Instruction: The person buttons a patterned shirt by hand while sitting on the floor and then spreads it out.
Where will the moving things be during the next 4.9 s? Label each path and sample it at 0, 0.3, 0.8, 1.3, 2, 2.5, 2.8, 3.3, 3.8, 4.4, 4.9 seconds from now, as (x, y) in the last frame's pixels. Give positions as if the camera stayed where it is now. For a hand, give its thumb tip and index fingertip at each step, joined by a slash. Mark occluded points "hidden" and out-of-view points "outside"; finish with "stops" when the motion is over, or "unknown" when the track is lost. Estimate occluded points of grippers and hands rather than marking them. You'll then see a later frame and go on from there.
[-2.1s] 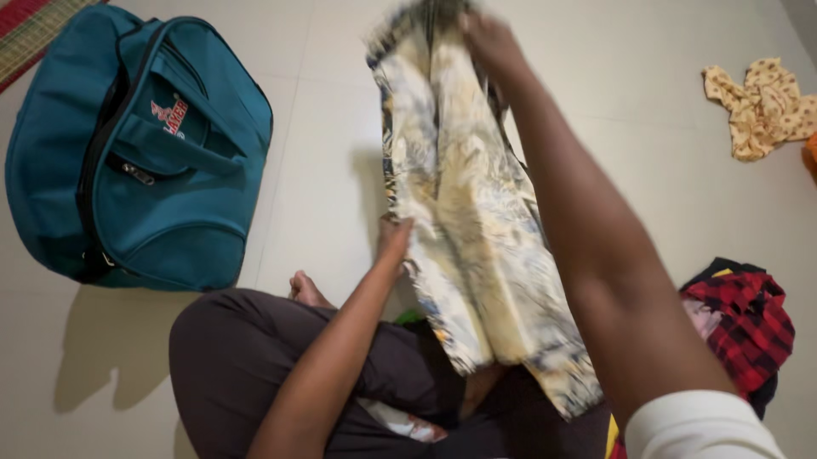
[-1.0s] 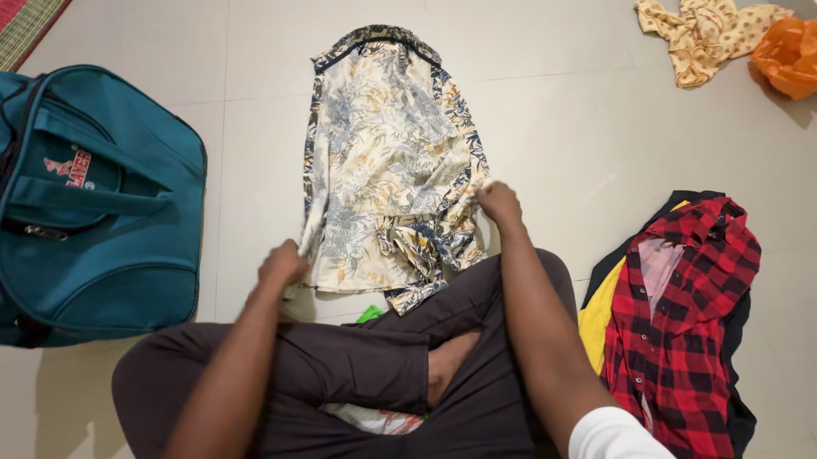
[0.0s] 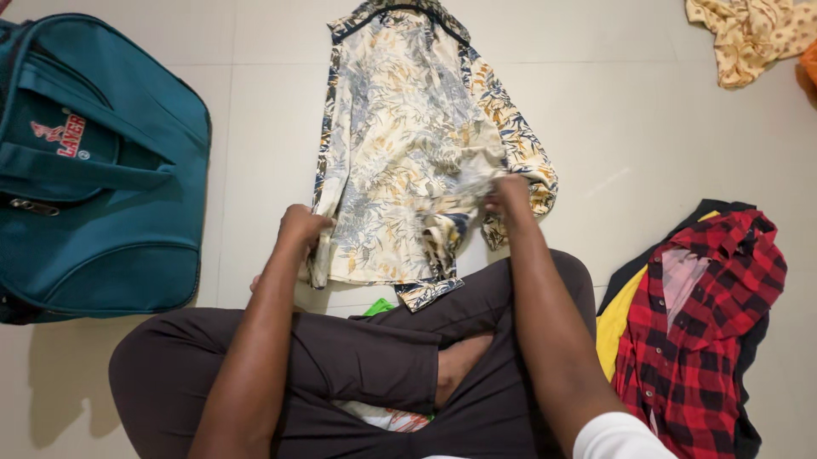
left hand: (332, 225)/(321, 226) (329, 183)/(315, 173) (332, 212)/(313, 207) (369, 216)/(363, 214) (390, 222)/(375, 217) (349, 211)/(346, 215) (328, 202)/(323, 202) (242, 173)/(230, 153) (359, 178)/(347, 173) (367, 175)/(375, 169) (335, 181)/(326, 183)
right hand: (495, 180)/(491, 184) (461, 157)/(461, 153) (507, 196)/(513, 194) (406, 224)/(416, 195) (409, 209)/(428, 190) (440, 204)/(444, 191) (451, 177)/(454, 171) (394, 235)/(390, 216) (467, 169)/(470, 176) (460, 144)/(462, 141) (474, 172)/(480, 173)

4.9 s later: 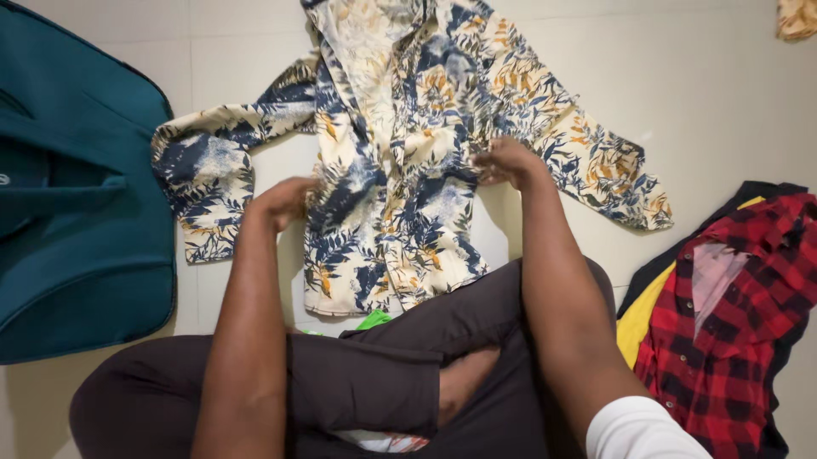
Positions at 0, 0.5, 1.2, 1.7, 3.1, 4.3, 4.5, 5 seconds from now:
leaf-patterned shirt: (396, 147) (391, 136) (396, 141) (413, 155) (410, 148) (407, 138) (406, 141) (403, 145)
left hand: (318, 174)/(309, 175) (304, 239)/(281, 237) (327, 213)/(314, 197) (312, 109)/(302, 86) (397, 244)/(397, 233) (390, 242)/(380, 233) (398, 241)/(387, 235) (393, 234)/(389, 233)
right hand: (476, 153)/(483, 154) (514, 175)/(535, 156) (487, 203)/(490, 173) (469, 172)/(477, 152) (422, 232)/(414, 219) (421, 240)/(405, 234) (398, 234)/(402, 244) (403, 233)/(403, 238)

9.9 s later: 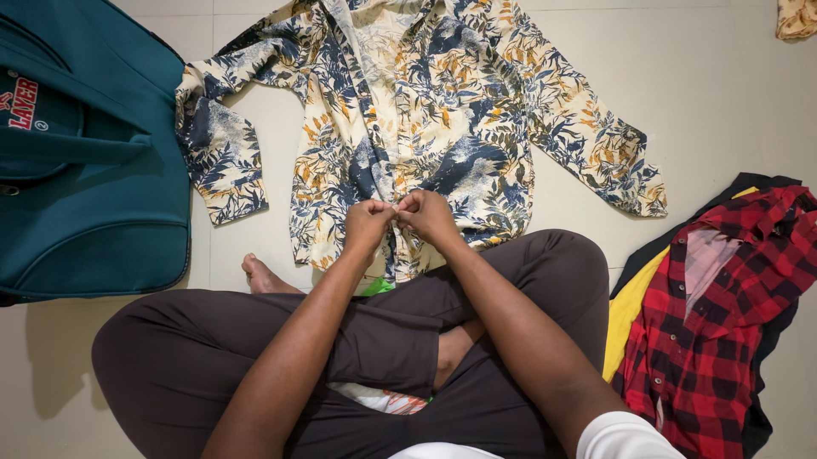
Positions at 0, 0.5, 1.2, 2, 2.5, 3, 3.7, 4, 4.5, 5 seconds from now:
left hand: (394, 210)/(394, 211) (393, 211)/(390, 211) (392, 212)/(387, 209) (379, 225)/(353, 188) (372, 230)/(348, 215) (390, 182)/(385, 175) (391, 188)/(387, 171) (383, 192)/(386, 174) (392, 176)/(394, 169) (388, 179)/(382, 166)
right hand: (399, 214)/(401, 212) (398, 215)/(400, 214) (398, 219)/(400, 211) (430, 205)/(441, 172) (441, 218)/(453, 169) (403, 177)/(399, 165) (405, 177)/(405, 171) (410, 181)/(405, 180) (409, 179)/(408, 180) (398, 179)/(402, 180)

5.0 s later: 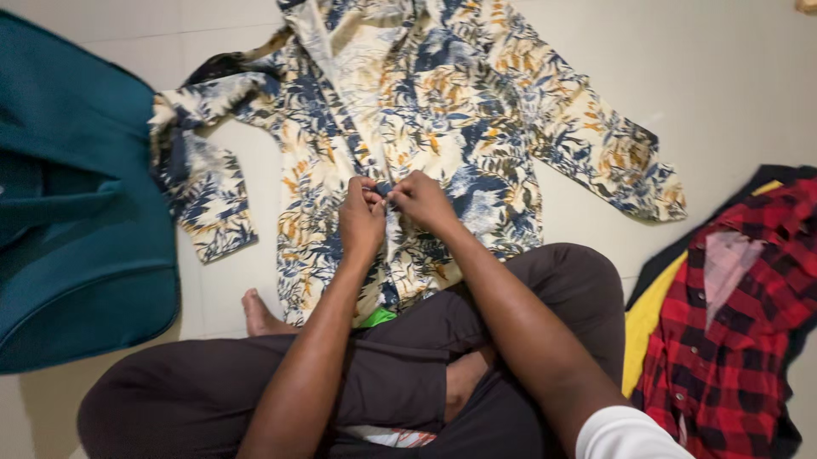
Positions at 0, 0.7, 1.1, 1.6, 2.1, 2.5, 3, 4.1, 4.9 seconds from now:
left hand: (380, 201)/(372, 188) (390, 202)/(385, 203) stops
right hand: (391, 197)/(395, 197) (394, 193)/(392, 197) (394, 202)/(395, 203) (408, 199)/(406, 186) (406, 208)/(400, 183) (409, 198)/(407, 195) (402, 208)/(402, 206) (396, 205)/(396, 206) (395, 204)/(392, 203)

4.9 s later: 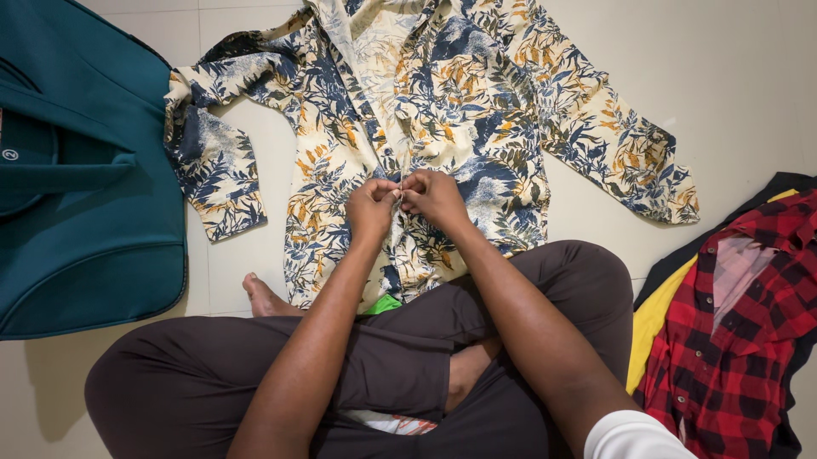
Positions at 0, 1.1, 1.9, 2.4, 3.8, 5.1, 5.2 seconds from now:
left hand: (396, 192)/(395, 188) (394, 188)/(392, 184) (393, 188)/(389, 184) (388, 190)/(387, 187) (371, 185)/(325, 145) (276, 77)/(264, 50) (253, 87)/(248, 83)
right hand: (406, 191)/(404, 190) (400, 195)/(404, 190) (403, 194)/(404, 187) (404, 196)/(404, 187) (419, 178)/(434, 126) (428, 176)/(438, 149) (428, 179)/(438, 151)

